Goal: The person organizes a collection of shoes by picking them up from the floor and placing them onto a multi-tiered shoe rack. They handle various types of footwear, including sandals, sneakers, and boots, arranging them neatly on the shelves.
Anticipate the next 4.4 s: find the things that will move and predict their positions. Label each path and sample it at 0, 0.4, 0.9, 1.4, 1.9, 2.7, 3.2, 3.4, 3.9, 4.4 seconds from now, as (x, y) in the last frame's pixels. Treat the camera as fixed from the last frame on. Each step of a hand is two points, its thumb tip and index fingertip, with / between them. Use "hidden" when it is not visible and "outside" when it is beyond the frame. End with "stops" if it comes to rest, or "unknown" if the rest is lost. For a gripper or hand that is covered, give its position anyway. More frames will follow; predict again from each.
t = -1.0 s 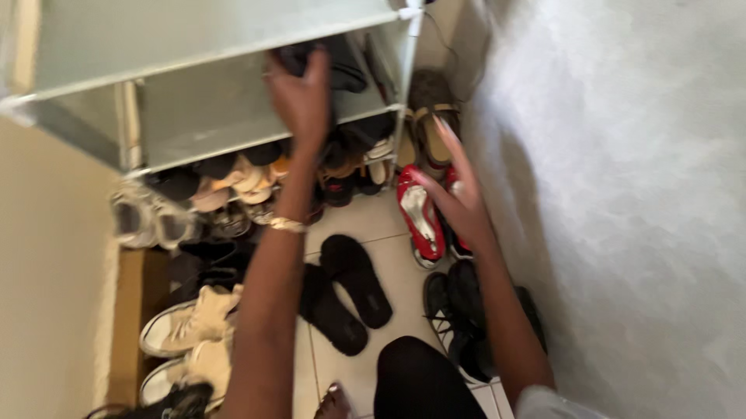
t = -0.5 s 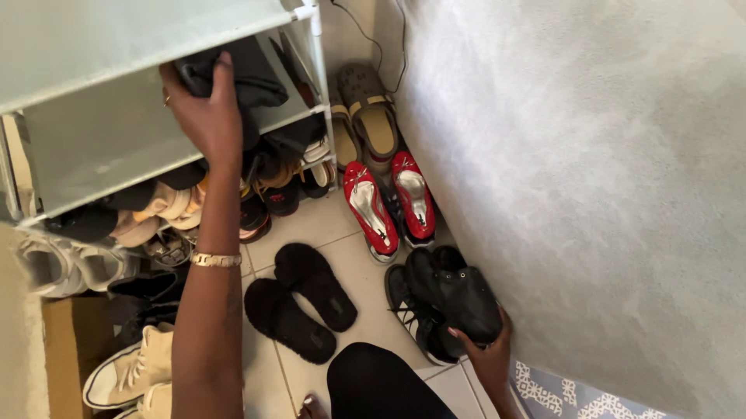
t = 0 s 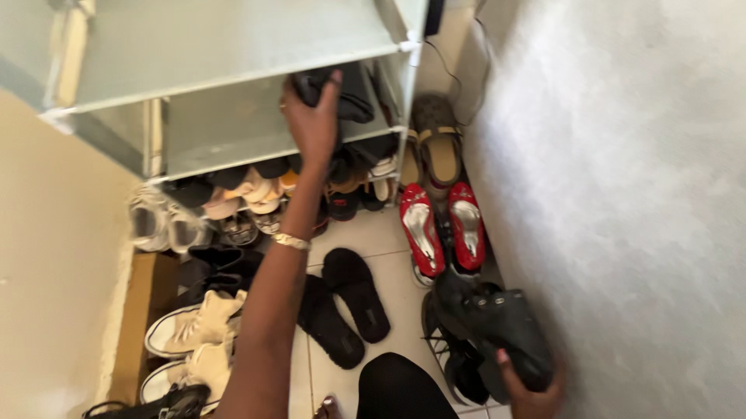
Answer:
black leather ankle boot: (335, 95) (323, 95) (311, 92) (320, 93) (323, 100) (313, 93) (311, 97) (316, 93) (326, 87) (336, 92)
black leather ankle boot: (504, 329) (410, 166) (381, 124) (375, 83) (377, 95) (373, 83) (375, 71) (371, 74) (367, 73) (371, 82)
left hand: (336, 79)/(291, 76) (319, 81)/(281, 78) (299, 77)/(278, 80) (347, 95)/(276, 71) (340, 112)/(284, 78) (318, 84)/(274, 79) (337, 110)/(268, 82) (341, 97)/(280, 81) (348, 98)/(296, 73) (361, 106)/(293, 74)
right hand: (501, 353)/(534, 345) (414, 213)/(466, 193) (385, 165)/(422, 142) (354, 92)/(399, 68) (359, 117)/(406, 70) (352, 92)/(402, 60) (358, 75)/(412, 40) (353, 78)/(407, 44) (352, 92)/(407, 52) (369, 103)/(409, 69)

